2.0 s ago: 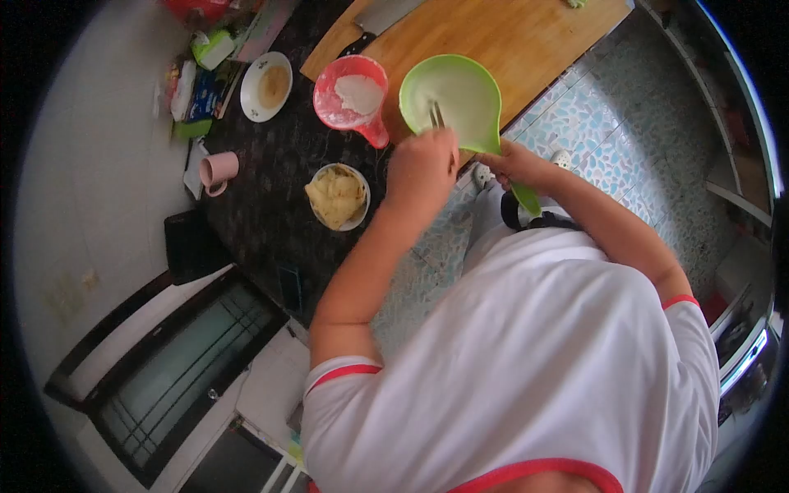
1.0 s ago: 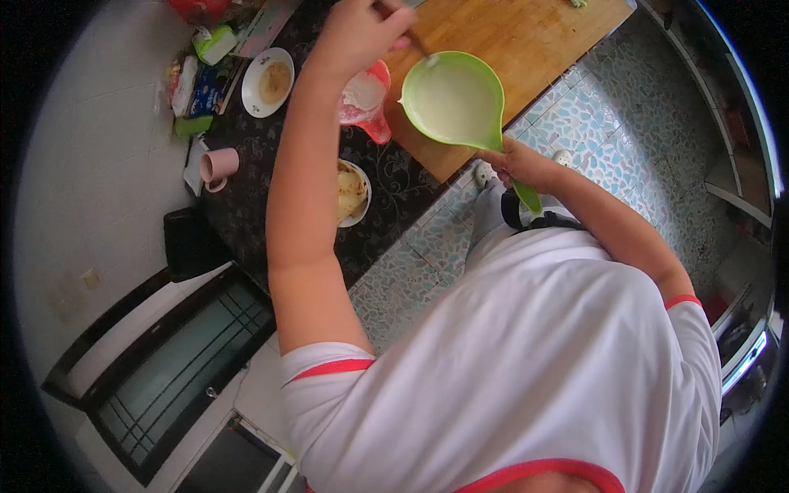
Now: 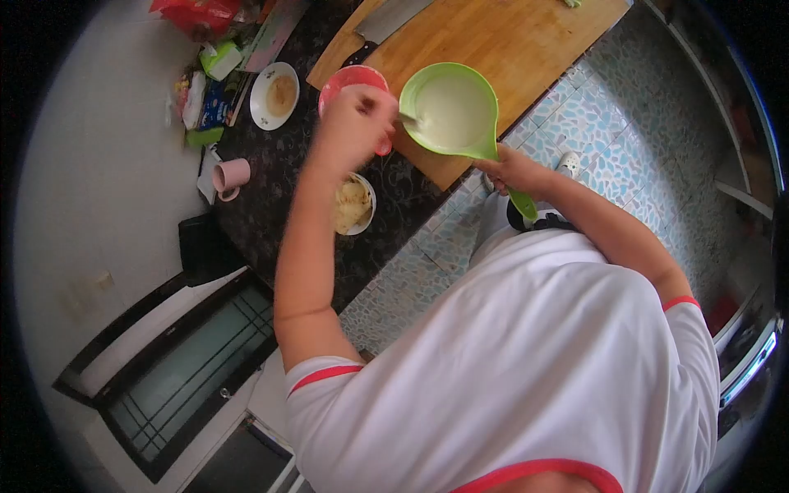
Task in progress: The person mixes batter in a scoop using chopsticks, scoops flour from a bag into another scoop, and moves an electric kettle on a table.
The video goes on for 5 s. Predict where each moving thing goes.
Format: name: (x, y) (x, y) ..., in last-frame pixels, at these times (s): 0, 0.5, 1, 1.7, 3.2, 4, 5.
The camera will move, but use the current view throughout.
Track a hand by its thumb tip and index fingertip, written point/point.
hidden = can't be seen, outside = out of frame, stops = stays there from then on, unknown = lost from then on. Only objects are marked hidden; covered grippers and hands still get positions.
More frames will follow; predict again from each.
pair of brown chopsticks: (392, 115) (454, 150) (474, 153) (474, 153) (451, 145) (391, 58) (485, 143)
left hand: (395, 101)/(398, 109) (454, 170)/(457, 153) (435, 133)/(394, 120) (431, 144)/(402, 122) (455, 157)/(453, 147) (391, 40)/(393, 51) (494, 137)/(486, 132)

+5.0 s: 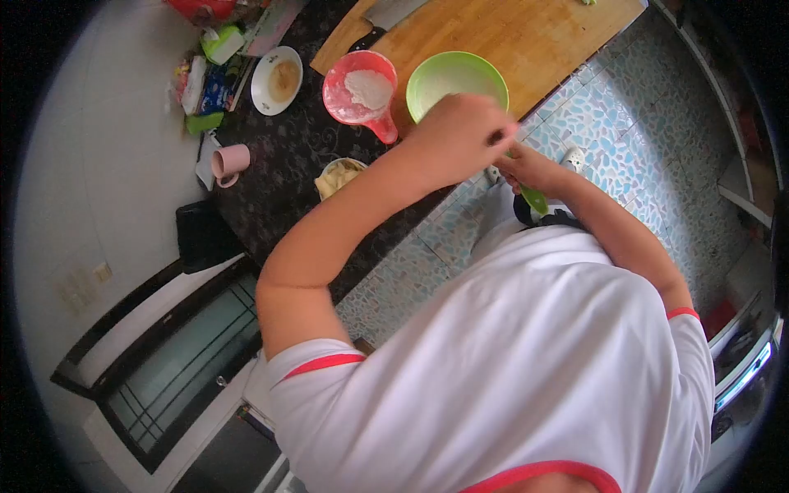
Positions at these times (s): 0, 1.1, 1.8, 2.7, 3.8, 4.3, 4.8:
pair of brown chopsticks: (497, 136) (428, 152) (421, 155) (369, 109) (497, 145) (421, 33) (382, 72)
left hand: (508, 130)/(499, 125) (435, 149)/(441, 147) (440, 152)/(442, 149) (366, 86)/(370, 97) (504, 144)/(488, 141) (417, 12)/(411, 31) (376, 52)/(374, 65)

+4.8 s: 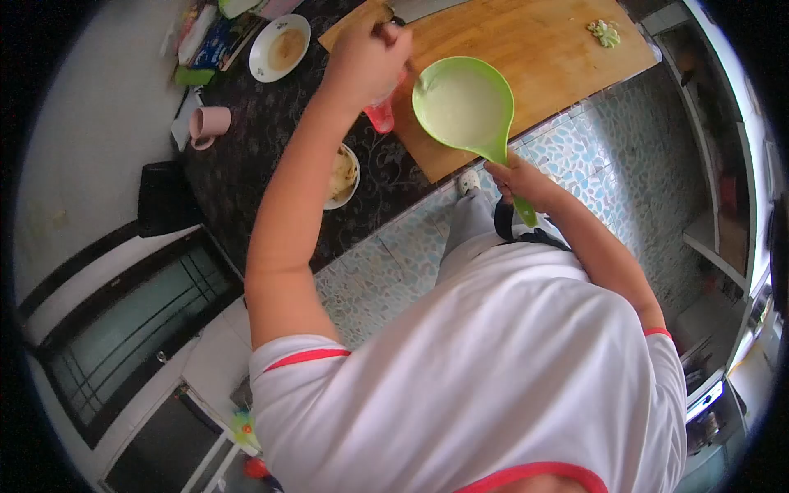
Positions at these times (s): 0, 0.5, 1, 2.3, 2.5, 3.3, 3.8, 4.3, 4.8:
pair of brown chopsticks: (404, 59) (476, 149) (490, 152) (448, 127) (475, 162) (451, 67) (410, 133) (448, 154) (529, 124)
left hand: (410, 37)/(402, 50) (475, 168)/(478, 155) (494, 179)/(491, 177) (467, 122)/(465, 115) (485, 166)/(488, 156) (466, 60)/(458, 72) (398, 120)/(410, 120) (455, 157)/(456, 148) (398, 135)/(394, 135)
right hand: (486, 163)/(487, 167) (486, 163)/(482, 165) (486, 162)/(484, 164) (487, 162)/(483, 156) (487, 162)/(482, 158) (485, 167)/(482, 161) (485, 167)/(481, 160) (496, 156)/(518, 131) (527, 116)/(521, 120)

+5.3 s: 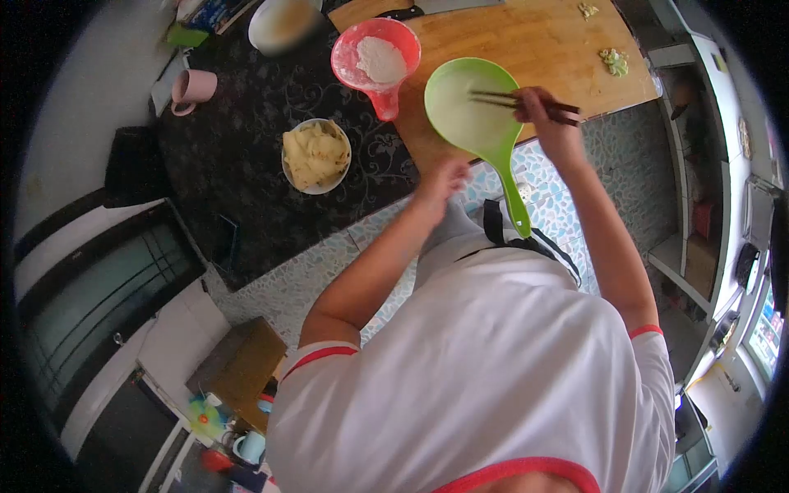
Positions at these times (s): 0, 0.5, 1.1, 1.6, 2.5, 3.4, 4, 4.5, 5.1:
pair of brown chopsticks: (524, 105) (548, 104) (529, 98) (522, 118) (471, 84) (461, 114) (523, 137) (479, 137) (506, 102)
left hand: (458, 157)/(463, 162) (483, 184)/(478, 169) (464, 189)/(461, 173) stops
right hand: (526, 92)/(517, 96) (548, 93)/(539, 92) (524, 84)/(516, 94) (520, 103)/(515, 110) (459, 80)/(462, 84) (443, 112)/(457, 115) (517, 125)/(513, 133) (469, 130)/(462, 127) (502, 95)/(497, 97)

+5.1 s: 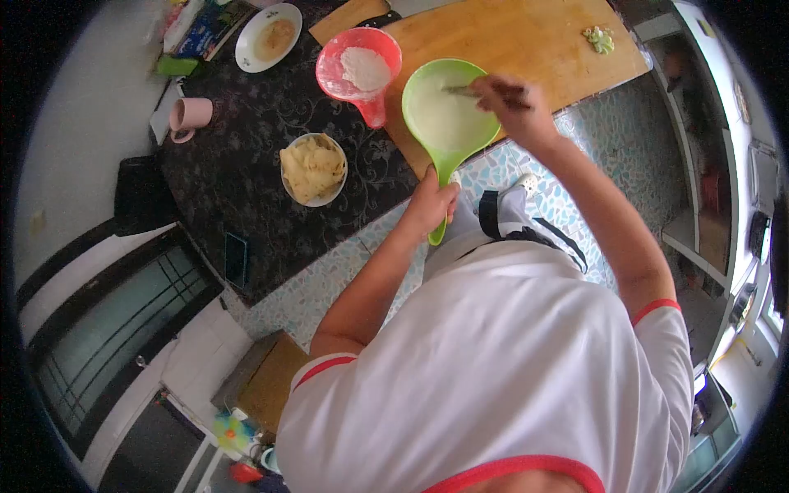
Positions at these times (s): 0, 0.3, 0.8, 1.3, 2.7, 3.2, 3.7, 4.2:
pair of brown chopsticks: (487, 95) (498, 85) (514, 81) (519, 95) (514, 94) (497, 112) (490, 105) (499, 89)
right hand: (482, 88)/(478, 91) (493, 72)/(487, 84) (505, 66)/(499, 77) (512, 77)/(507, 89) (508, 73)/(505, 87) (487, 97)/(485, 106) (481, 97)/(480, 106) (492, 80)/(488, 92)

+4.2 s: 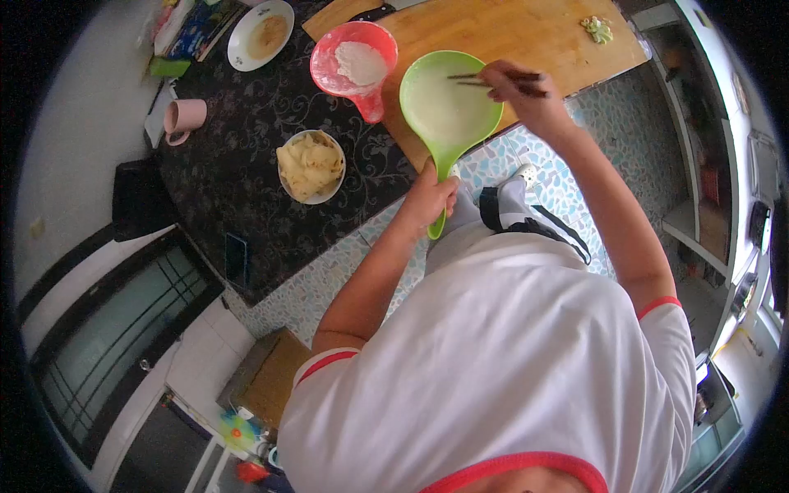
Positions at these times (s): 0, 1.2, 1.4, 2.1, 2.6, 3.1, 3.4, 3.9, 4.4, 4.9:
pair of brown chopsticks: (498, 81) (480, 77) (517, 74) (500, 88) (529, 78) (504, 102) (507, 97) (490, 104) (503, 82) (499, 98)
right hand: (491, 72)/(487, 84) (471, 62)/(468, 72) (505, 58)/(502, 67) (494, 78)/(486, 85) (524, 61)/(514, 70) (505, 85)/(500, 98) (503, 82)/(497, 93) (479, 95)/(475, 103) (500, 72)/(491, 78) (498, 89)/(487, 90)

